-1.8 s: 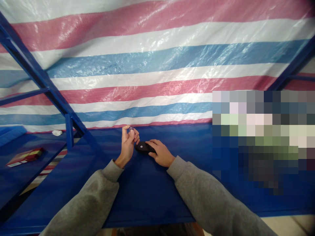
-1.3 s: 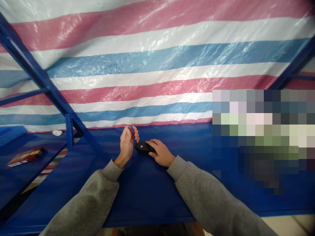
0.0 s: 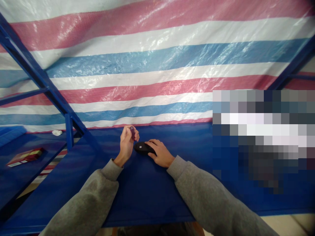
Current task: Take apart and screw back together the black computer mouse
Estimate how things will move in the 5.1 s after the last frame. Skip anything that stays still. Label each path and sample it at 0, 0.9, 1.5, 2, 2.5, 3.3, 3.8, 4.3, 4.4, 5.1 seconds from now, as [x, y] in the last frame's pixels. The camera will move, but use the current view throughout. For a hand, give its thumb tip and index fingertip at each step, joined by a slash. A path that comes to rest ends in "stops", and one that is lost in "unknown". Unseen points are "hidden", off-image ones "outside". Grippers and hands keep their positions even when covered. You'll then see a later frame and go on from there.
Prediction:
small purple-handled screwdriver: [132, 133] [130, 132] [127, 145] hidden hidden hidden hidden hidden hidden hidden
left hand: [130, 128]/[133, 131] [126, 127]/[133, 130] [130, 134]/[128, 130] [132, 142]/[135, 132] [141, 146]/[143, 142] [144, 154]/[143, 144] stops
right hand: [149, 154]/[145, 143] [149, 153]/[145, 143] [149, 154]/[145, 142] [149, 154]/[145, 142] [149, 152]/[147, 142] [151, 145]/[148, 141] [156, 148]/[149, 144] [156, 148]/[149, 142] [155, 148]/[148, 143] [154, 146]/[149, 145]

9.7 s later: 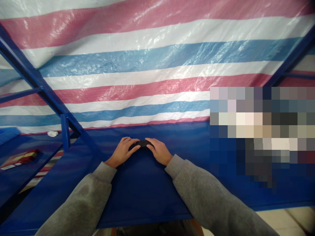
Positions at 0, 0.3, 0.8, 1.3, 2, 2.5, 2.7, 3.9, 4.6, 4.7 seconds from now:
small purple-handled screwdriver: hidden hidden [125, 149] [122, 137] [129, 134] [130, 134] [131, 133] [132, 135] hidden hidden
left hand: [139, 147]/[140, 142] [137, 143]/[139, 142] [130, 140]/[128, 137] [118, 126]/[118, 122] [128, 129]/[129, 123] [129, 131]/[131, 123] [129, 133]/[131, 124] [130, 134]/[132, 126] stops
right hand: [148, 145]/[144, 139] [147, 146]/[144, 138] [145, 155]/[142, 142] stops

